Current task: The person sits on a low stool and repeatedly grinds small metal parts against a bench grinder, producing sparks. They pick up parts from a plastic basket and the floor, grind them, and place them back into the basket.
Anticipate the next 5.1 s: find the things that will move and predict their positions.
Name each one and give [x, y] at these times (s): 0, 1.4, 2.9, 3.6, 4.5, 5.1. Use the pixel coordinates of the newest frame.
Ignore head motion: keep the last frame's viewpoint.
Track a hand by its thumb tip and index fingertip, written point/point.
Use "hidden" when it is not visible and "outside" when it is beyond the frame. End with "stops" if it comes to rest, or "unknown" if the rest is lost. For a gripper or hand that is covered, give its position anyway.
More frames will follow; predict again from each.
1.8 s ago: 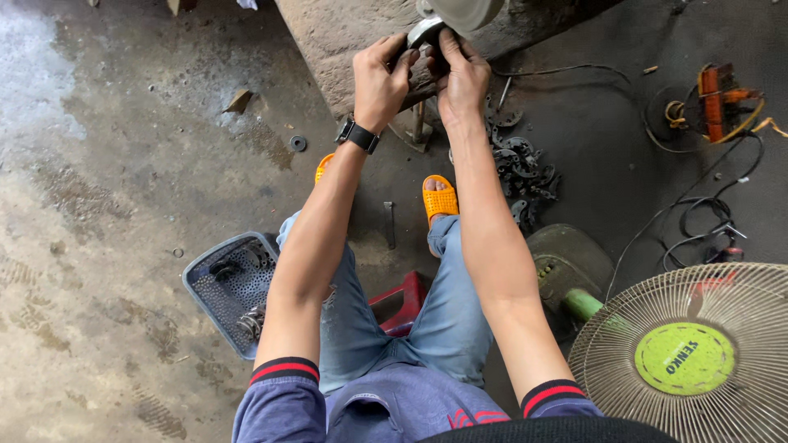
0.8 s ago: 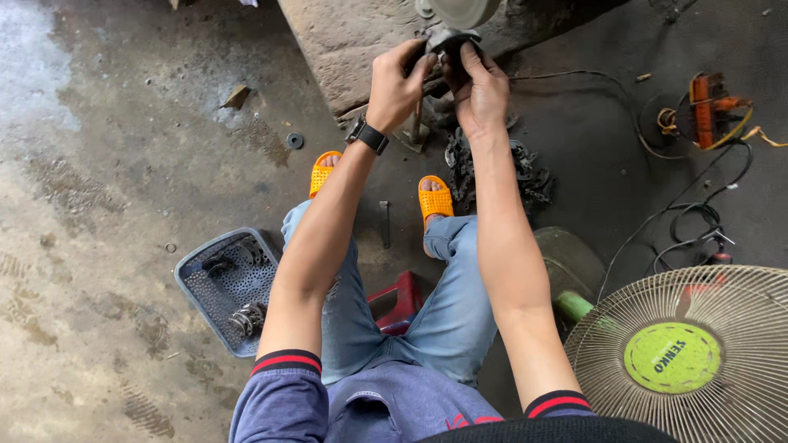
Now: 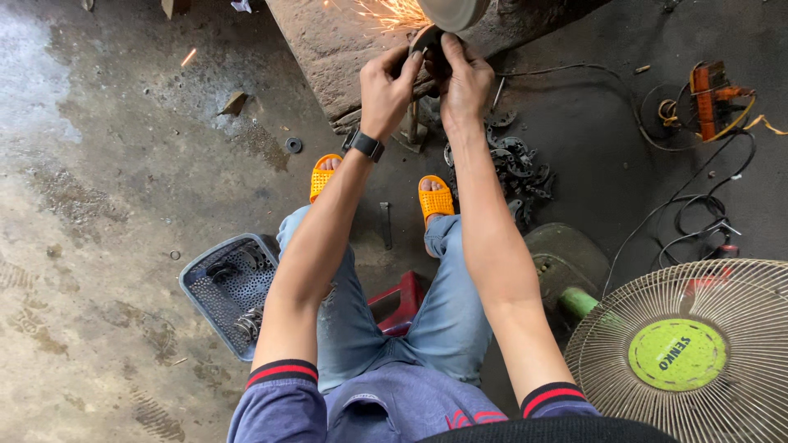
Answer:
curved metal brake shoe: [427, 38] [435, 43] [397, 100] [361, 239] [250, 272] hidden
left hand: [419, 55]/[424, 47] [420, 68]/[419, 47] [393, 144]/[386, 113] [364, 277]/[359, 258] [264, 269]/[260, 273] [268, 244]/[264, 249]
right hand: [447, 37]/[445, 34] [454, 40]/[452, 35] [406, 93]/[401, 85] [367, 226]/[364, 222] [463, 163]/[464, 160] [444, 178]/[444, 175]

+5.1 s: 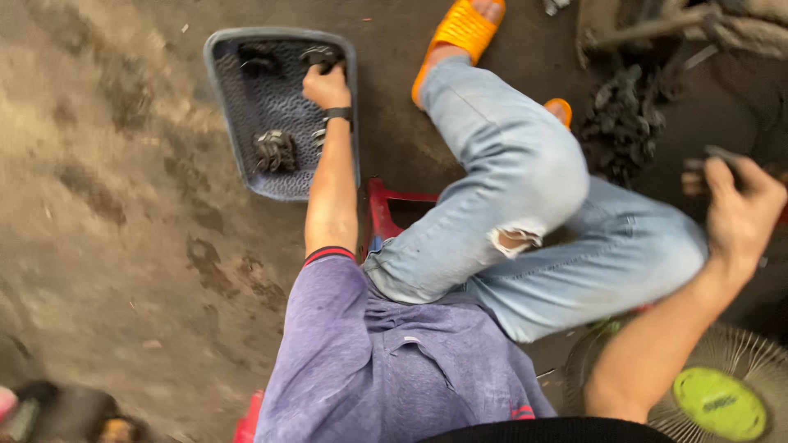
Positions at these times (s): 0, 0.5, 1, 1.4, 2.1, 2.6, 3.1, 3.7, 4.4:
curved metal brake shoe: hidden hidden hidden [596, 192] [606, 157] [635, 166] outside outside outside
small dark metal part: [321, 58] [317, 64] [388, 24] outside [745, 141] [734, 143] hidden hidden hidden
left hand: [342, 60]/[331, 63] [335, 70]/[320, 68] [412, 18]/[413, 16] [773, 209]/outside [741, 171]/[758, 149] [723, 179]/[741, 155] [726, 173]/[741, 159] outside outside
right hand: [710, 159]/[706, 154] [707, 163]/[707, 157] [762, 194]/[756, 188] [559, 230]/[556, 236] [568, 148]/[560, 155] [604, 157]/[604, 158] outside outside outside

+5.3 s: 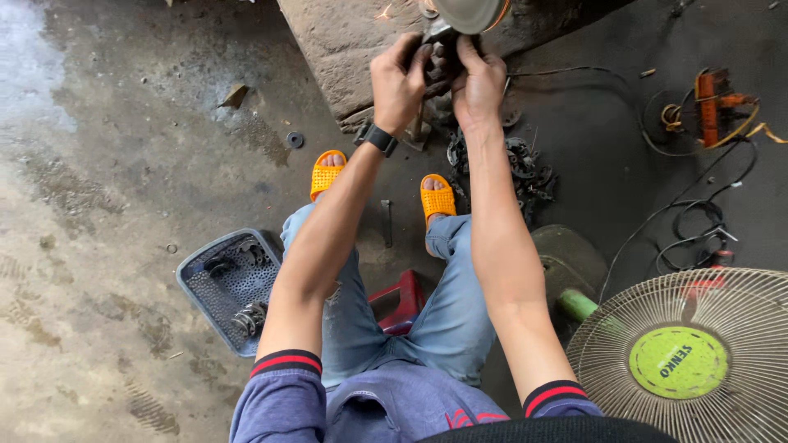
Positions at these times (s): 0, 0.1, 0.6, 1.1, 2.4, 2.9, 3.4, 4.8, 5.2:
curved metal brake shoe: [435, 32] [435, 31] [431, 31] [439, 32] [440, 35] [444, 33] [413, 27] [435, 29] [405, 31]
left hand: [428, 48]/[429, 43] [424, 48]/[426, 45] [421, 51]/[422, 44] [433, 48]/[435, 40] [435, 50]/[436, 47] [439, 39]/[444, 31] [392, 56]/[397, 44] [424, 48]/[421, 57] [384, 58]/[389, 54]
right hand: [459, 35]/[462, 28] [454, 37]/[455, 32] [445, 39]/[451, 32] [459, 32]/[463, 29] [462, 30]/[461, 28] [470, 30]/[469, 31] [420, 34]/[416, 29] [453, 29]/[454, 27] [414, 39]/[414, 33]

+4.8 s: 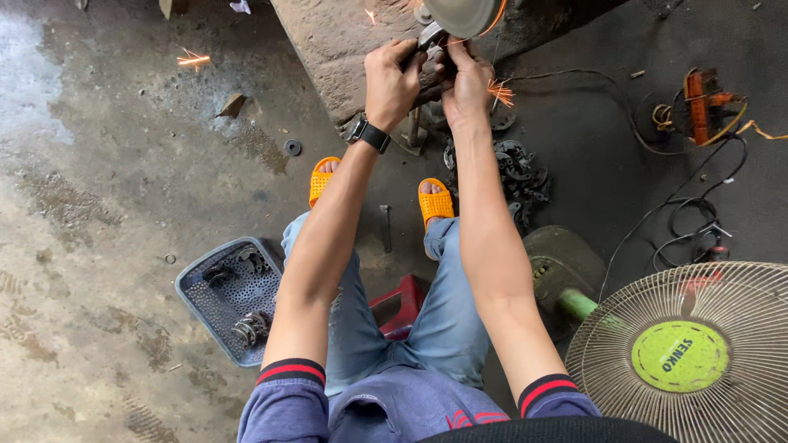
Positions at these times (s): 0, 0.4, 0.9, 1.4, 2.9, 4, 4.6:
curved metal brake shoe: [431, 36] [402, 38] [425, 40] [418, 35] [437, 30] [430, 35] [440, 47]
left hand: [421, 55]/[418, 63] [382, 65]/[387, 61] [410, 70]/[404, 81] [402, 64]/[398, 71] [425, 39]/[430, 31] [414, 52]/[417, 55] [424, 68]/[419, 79]
right hand: [449, 36]/[449, 34] [411, 47]/[410, 41] [435, 41]/[433, 43] [428, 40]/[425, 39] [456, 39]/[454, 35] [444, 37]/[447, 28] [454, 45]/[451, 43]

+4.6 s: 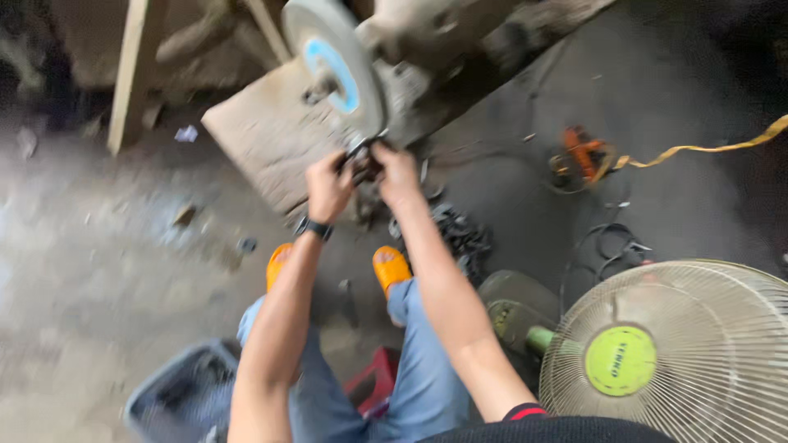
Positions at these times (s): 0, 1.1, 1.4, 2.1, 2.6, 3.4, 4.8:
left hand: [351, 163]/[348, 172] [368, 147]/[371, 142] [363, 155]/[362, 149] [368, 155]/[369, 148] [362, 153]/[363, 145] [340, 165]/[344, 160] [351, 152]/[351, 148]
right hand: [372, 143]/[370, 142] [391, 130]/[390, 128] [380, 136]/[381, 135] [389, 137]/[388, 135] [384, 137]/[384, 137] [366, 150]/[367, 147] [373, 138]/[373, 136]

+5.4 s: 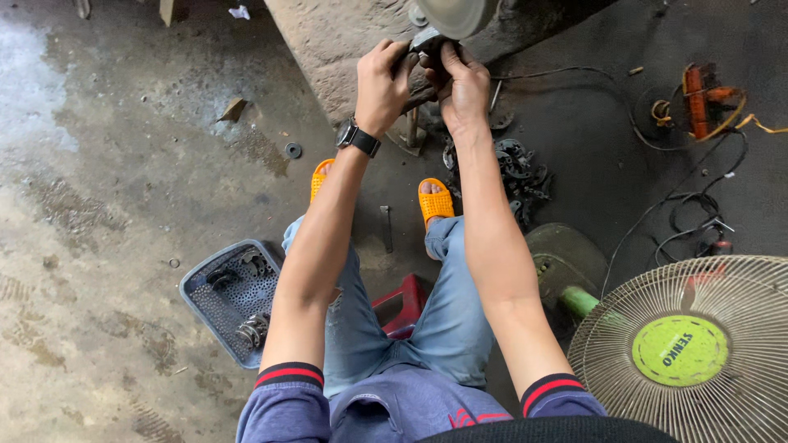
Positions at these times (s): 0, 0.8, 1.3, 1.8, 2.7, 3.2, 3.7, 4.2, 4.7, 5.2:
curved metal brake shoe: [426, 39] [422, 33] [414, 31] [431, 45] [419, 35] [413, 43] [413, 36] [417, 34] [394, 36] [423, 41]
left hand: [414, 56]/[413, 54] [408, 45]/[411, 44] [402, 49]/[403, 48] [424, 68]/[414, 75] [409, 56]/[400, 68] [398, 72]/[395, 75] [400, 66]/[395, 78] [405, 60]/[403, 64] [379, 66]/[380, 67] [411, 70]/[409, 74]
right hand: [444, 43]/[442, 42] [437, 39]/[437, 37] [430, 34]/[427, 35] [451, 42]/[452, 38] [438, 34]/[435, 38] [424, 47]/[422, 47] [422, 38]/[420, 40] [431, 37]/[427, 38] [406, 42]/[401, 38] [436, 43]/[432, 42]

